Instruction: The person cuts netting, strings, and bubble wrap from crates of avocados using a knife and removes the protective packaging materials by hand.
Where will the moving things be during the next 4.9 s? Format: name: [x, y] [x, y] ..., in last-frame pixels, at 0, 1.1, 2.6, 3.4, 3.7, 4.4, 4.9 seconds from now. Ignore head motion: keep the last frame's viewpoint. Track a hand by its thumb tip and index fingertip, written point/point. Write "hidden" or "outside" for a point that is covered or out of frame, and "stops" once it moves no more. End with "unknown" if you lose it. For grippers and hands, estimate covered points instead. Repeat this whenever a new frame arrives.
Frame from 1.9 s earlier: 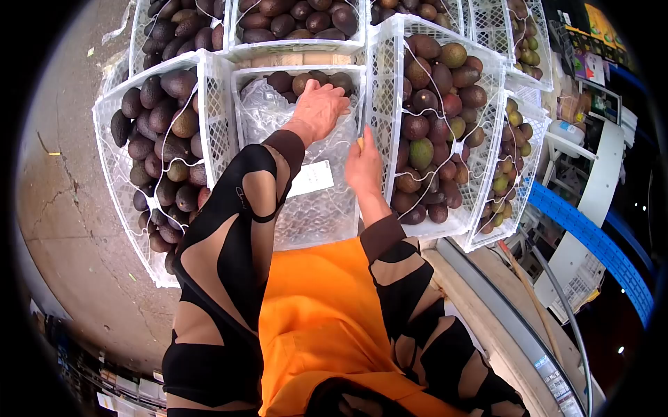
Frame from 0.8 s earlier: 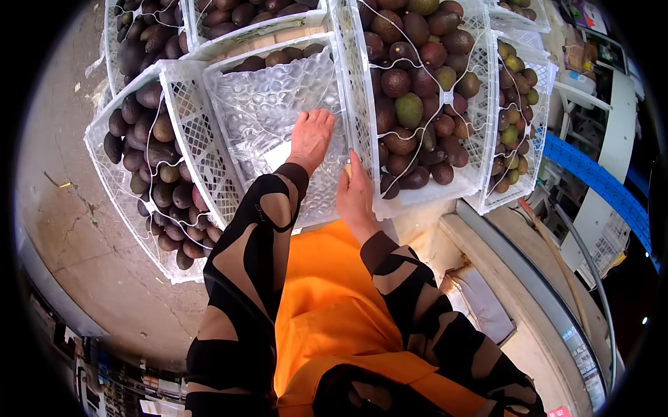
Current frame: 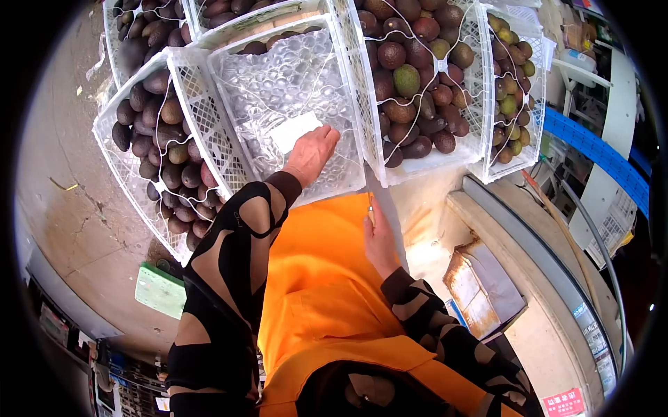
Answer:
knife with wooden handle: [369, 203] [366, 220] [344, 215] [306, 237] [326, 211] [275, 200] [262, 176]
clear plastic film with white label: [294, 132] [305, 147] [299, 135] stops
left hand: [332, 148]/[335, 140] [317, 139]/[323, 136] [325, 172]/[317, 177] [316, 166]/[309, 173] [337, 199]/[322, 176] [342, 202]/[323, 183] [349, 201]/[332, 183]
right hand: [368, 218]/[374, 201] [365, 242]/[371, 227] [336, 225]/[334, 218] [310, 252]/[309, 242] [336, 238]/[339, 219] [277, 207]/[280, 195] [273, 189]/[272, 168]

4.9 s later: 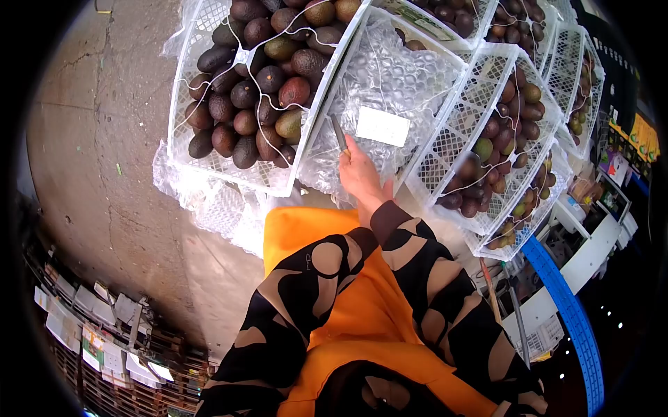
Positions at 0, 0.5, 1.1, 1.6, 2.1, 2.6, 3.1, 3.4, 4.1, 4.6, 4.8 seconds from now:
knife with wooden handle: [339, 136] [333, 137] [348, 98] [342, 127] [340, 132] [414, 170] [418, 167] [420, 96] [374, 78] [391, 73] [398, 72]
clear plastic film with white label: [382, 127] [382, 127] [382, 127] [382, 127] [382, 127] [382, 127] [386, 126] [376, 122] [368, 126] stops
left hand: [397, 208]/[391, 185] [401, 211]/[395, 191] [404, 216]/[398, 188] [390, 216]/[389, 194] [397, 207]/[390, 188] [369, 167]/[373, 151] [367, 110]/[355, 102] [358, 113]/[351, 110] [354, 110]/[346, 113] [381, 83]/[365, 66] [377, 81]/[367, 74]
right hand: [345, 154]/[350, 136] [337, 150]/[340, 135] [352, 120]/[356, 105] [355, 136]/[353, 123] [348, 144]/[350, 131] [405, 186]/[406, 186] [405, 171]/[408, 173] [403, 109]/[411, 110] [370, 107]/[387, 97] [386, 97]/[390, 103] [388, 85]/[391, 95]

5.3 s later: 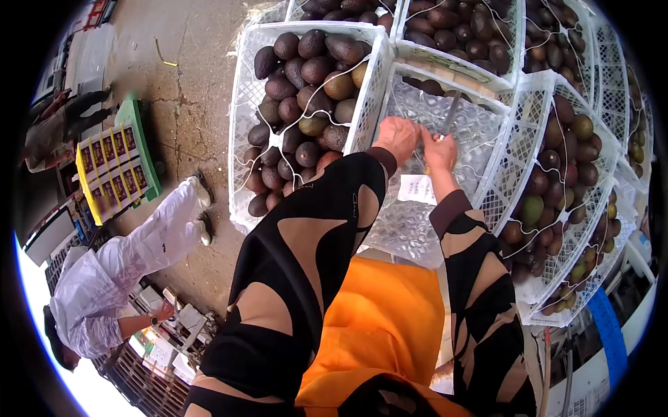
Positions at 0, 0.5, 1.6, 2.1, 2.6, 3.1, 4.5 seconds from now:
knife with wooden handle: [449, 118] [446, 112] [436, 99] [444, 55] [501, 171] [438, 304] [384, 287]
clear plastic film with white label: [416, 189] [414, 187] [432, 198] [387, 283] [262, 294] hidden hidden
bubble wrap sheet: [428, 172] [428, 172] [421, 170] [428, 160] [423, 170] [423, 170] [278, 249]
left hand: [412, 137]/[409, 140] [410, 149]/[403, 156] [452, 229]/[434, 239] [368, 336]/[356, 341] [232, 306]/[235, 309] [381, 250]/[370, 245] [238, 240]/[235, 232]
right hand: [420, 127]/[434, 142] [424, 132]/[432, 140] [442, 136]/[457, 128] [462, 76]/[470, 68] [463, 184]/[469, 192] [413, 318]/[422, 321] [367, 305]/[379, 303]

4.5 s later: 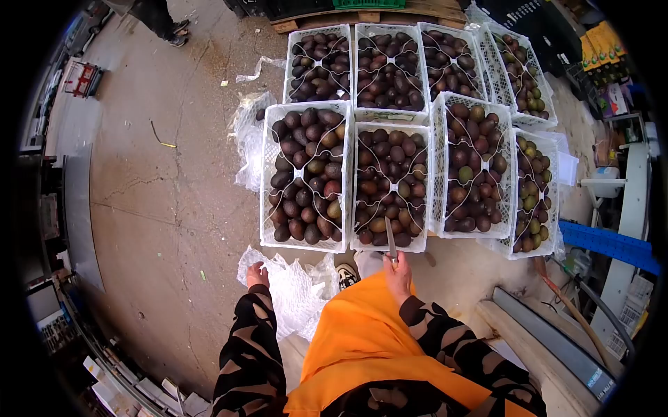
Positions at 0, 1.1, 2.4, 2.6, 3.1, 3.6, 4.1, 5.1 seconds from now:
knife with wooden handle: [390, 240] [345, 165] [354, 180] [326, 152] [320, 115] [288, 117] [330, 127] [332, 152]
bubble wrap sheet: [292, 292] [242, 257] [242, 257] [242, 257] [242, 257] [242, 257] [242, 257] hidden
white crate of avocados: [306, 175] [309, 173] [394, 175] [389, 172] stops
bubble wrap sheet: hidden hidden [315, 165] [315, 165] [312, 168] [301, 164] [309, 170] [306, 171]
left hand: [264, 269]/[261, 263] [269, 175]/[269, 170] [315, 167]/[315, 167] [323, 129]/[323, 124] [326, 134]/[318, 142] [318, 138]/[316, 136] [326, 141]/[321, 139] [322, 149]/[312, 146]
right hand: [385, 256]/[392, 257] [352, 180]/[355, 174] [347, 199]/[355, 199] [326, 165]/[335, 157] [329, 117]/[329, 116] [295, 118]/[297, 118] [335, 132]/[341, 130] [335, 159]/[340, 163]

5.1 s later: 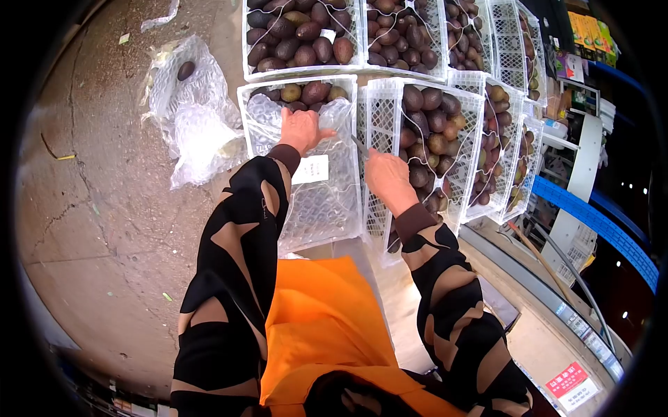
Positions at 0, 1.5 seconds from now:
knife with wooden handle: [360, 146] [364, 178]
clear plastic film with white label: [310, 169] [296, 173]
bubble wrap sheet: [305, 167] [305, 152]
left hand: [332, 134]/[309, 126] [342, 181]/[340, 182]
right hand: [373, 161]/[375, 163] [365, 208]/[370, 194]

